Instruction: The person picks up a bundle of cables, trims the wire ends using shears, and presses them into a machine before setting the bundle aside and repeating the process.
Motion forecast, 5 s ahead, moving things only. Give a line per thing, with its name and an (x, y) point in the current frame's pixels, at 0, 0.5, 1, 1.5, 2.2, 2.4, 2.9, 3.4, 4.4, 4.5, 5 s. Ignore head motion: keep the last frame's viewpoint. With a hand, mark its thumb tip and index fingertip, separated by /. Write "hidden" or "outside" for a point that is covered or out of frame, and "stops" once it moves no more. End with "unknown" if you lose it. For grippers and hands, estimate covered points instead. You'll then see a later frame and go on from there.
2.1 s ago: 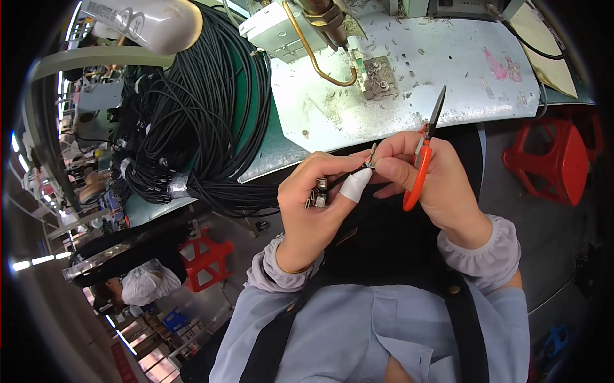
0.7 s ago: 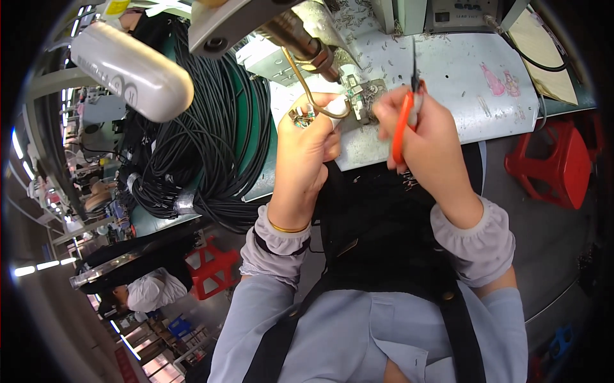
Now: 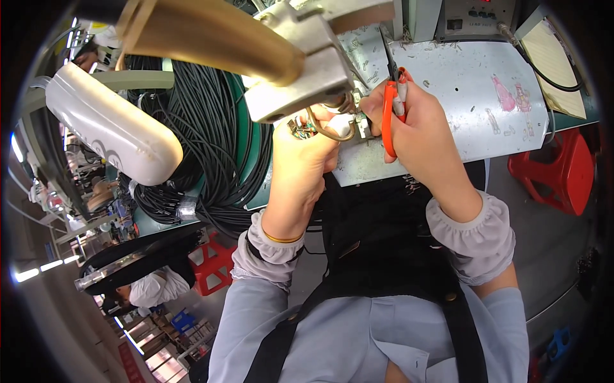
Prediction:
orange-handled shears: (393, 94) (393, 95) (416, 176) (399, 187) (390, 94) (390, 94) (390, 94) (435, 148) (484, 218) (483, 218) (486, 222)
bunch of black cables with metal plugs: (310, 127) (312, 129) (311, 207) (314, 186) (309, 125) (309, 126) (310, 127) (323, 193) (376, 196) (376, 198) (360, 225)
left hand: (346, 120)/(338, 118) (348, 121)/(339, 116) (345, 193)/(342, 182) (342, 175)/(345, 176) (337, 114)/(338, 116) (339, 117)/(334, 121) (342, 116)/(336, 116) (342, 180)/(351, 160) (373, 200)/(376, 184) (375, 203)/(377, 186) (377, 242)/(374, 220)
right hand: (378, 105)/(372, 105) (373, 105)/(374, 112) (377, 177)/(375, 192) (374, 176)/(378, 170) (366, 102)/(373, 105) (369, 104)/(372, 107) (370, 105)/(372, 105) (394, 158)/(399, 167) (474, 217)/(471, 220) stops

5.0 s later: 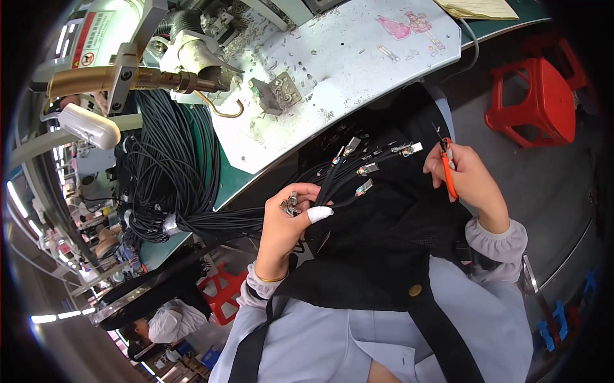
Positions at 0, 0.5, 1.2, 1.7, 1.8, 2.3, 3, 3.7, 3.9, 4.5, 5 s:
orange-handled shears: (446, 161) (454, 153) (459, 150) (436, 170) (405, 177) (326, 148) (332, 145) (328, 178) (335, 174) (328, 162) (332, 163)
bunch of black cables with metal plugs: (307, 199) (333, 206) (297, 194) (287, 207) (299, 200) (289, 185) (296, 174) (287, 175) (288, 177) (267, 192) (267, 190)
left hand: (329, 212)/(322, 192) (347, 210)/(342, 190) (312, 195)/(306, 183) (310, 206)/(308, 182) (317, 199)/(320, 174) (303, 183)/(304, 170) (305, 165)/(300, 161) (310, 174)/(309, 160) (310, 177)/(304, 159) (291, 178)/(278, 168) (289, 177)/(284, 166)
right hand: (432, 164)/(431, 168) (436, 150)/(437, 158) (440, 144)/(440, 155) (411, 168)/(411, 174) (377, 178)/(378, 180) (301, 150)/(311, 152) (313, 152)/(322, 159) (317, 169)/(300, 170) (321, 165)/(304, 165) (301, 167)/(299, 160) (300, 165)/(300, 161)

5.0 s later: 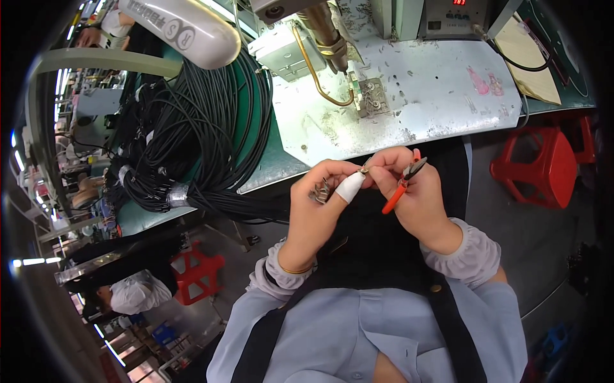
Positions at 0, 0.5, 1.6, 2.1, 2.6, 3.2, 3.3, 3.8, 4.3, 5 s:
orange-handled shears: (403, 182) (391, 192) (381, 82) (380, 85) (387, 90) (374, 168) (396, 156) (387, 158) (394, 201) (417, 194)
bunch of black cables with metal plugs: (327, 189) (327, 190) (307, 100) (308, 110) (305, 108) (338, 180) (332, 183) (316, 181) (310, 180) (309, 190)
left hand: (354, 182)/(353, 169) (356, 182)/(353, 172) (336, 98)/(334, 95) (335, 99)/(329, 102) (339, 108)/(334, 107) (362, 173)/(369, 147) (360, 181)/(366, 158) (348, 178)/(346, 166) (350, 183)/(349, 172) (350, 186)/(347, 173)
right hand: (372, 174)/(372, 170) (373, 202)/(391, 192) (362, 86)/(369, 94) (361, 92)/(365, 94) (363, 96)/(368, 98) (370, 165)/(373, 157) (372, 156)/(377, 157) (358, 170)/(369, 187) (380, 177)/(367, 166) (372, 194)/(382, 180)

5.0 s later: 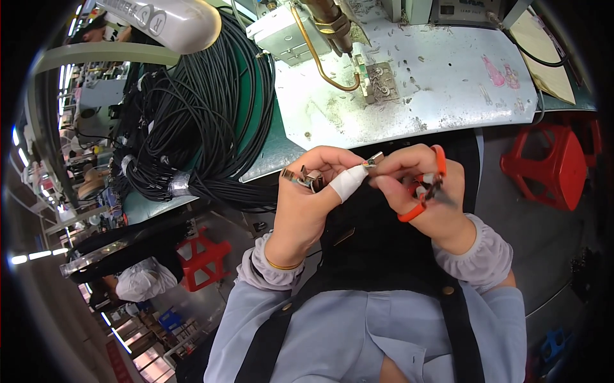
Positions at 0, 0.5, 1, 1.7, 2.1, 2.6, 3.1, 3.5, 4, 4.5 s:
orange-handled shears: (428, 188) (390, 179) (391, 62) (386, 66) (422, 92) (405, 137) (392, 184) (385, 183) (410, 167) (390, 179)
bunch of black cables with metal plugs: (313, 179) (320, 179) (310, 84) (310, 86) (309, 121) (323, 162) (309, 160) (309, 166) (315, 174) (315, 182)
left hand: (356, 176)/(354, 162) (357, 166)/(356, 150) (342, 84)/(342, 80) (342, 83)/(332, 84) (344, 123)/(349, 104) (355, 152)/(353, 139) (354, 164)/(352, 154) (358, 170)/(355, 161) (357, 171)/(356, 156) (355, 171)/(348, 152)
right hand: (379, 185)/(390, 171) (373, 184)/(391, 184) (371, 71)/(377, 77) (370, 77)/(368, 75) (389, 90)/(394, 88) (374, 151)/(383, 160) (388, 162)/(372, 147) (383, 156)/(377, 152) (379, 157)/(383, 156) (374, 189)/(402, 183)

